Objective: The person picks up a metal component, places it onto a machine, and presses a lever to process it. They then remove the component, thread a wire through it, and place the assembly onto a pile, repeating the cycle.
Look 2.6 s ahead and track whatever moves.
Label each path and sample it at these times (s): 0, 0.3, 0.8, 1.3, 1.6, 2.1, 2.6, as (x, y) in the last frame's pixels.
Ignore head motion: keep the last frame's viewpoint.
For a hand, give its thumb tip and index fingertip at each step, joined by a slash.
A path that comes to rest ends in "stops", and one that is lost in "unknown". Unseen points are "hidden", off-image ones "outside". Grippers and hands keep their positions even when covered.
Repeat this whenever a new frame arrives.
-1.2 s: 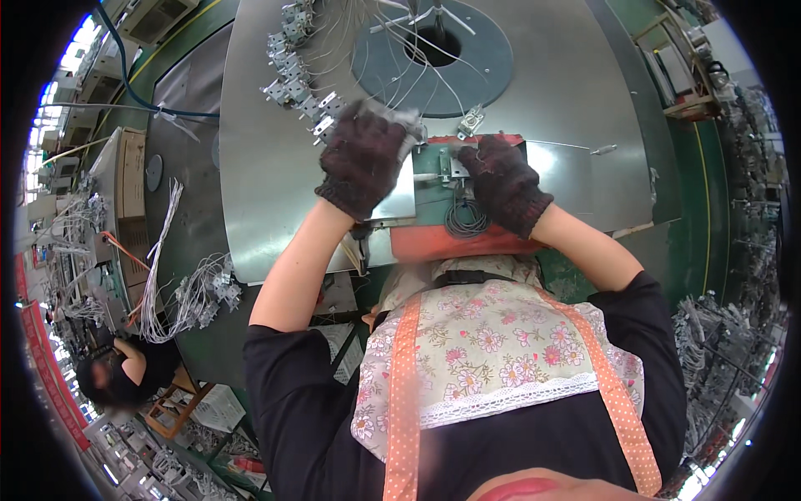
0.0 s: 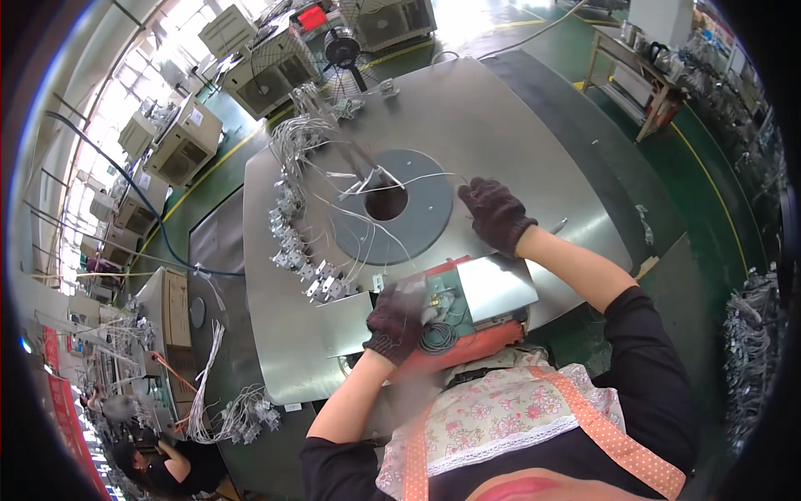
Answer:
metal thermostat component with wire: (485, 221) (506, 208) (499, 230) (461, 243) (471, 249) (471, 243) (466, 236)
right hand: (473, 215)/(467, 194) (493, 228)/(488, 183) (526, 206)/(477, 191) (461, 232)/(436, 231) (482, 248)/(446, 221) (476, 250)/(452, 220) (470, 241)/(444, 218)

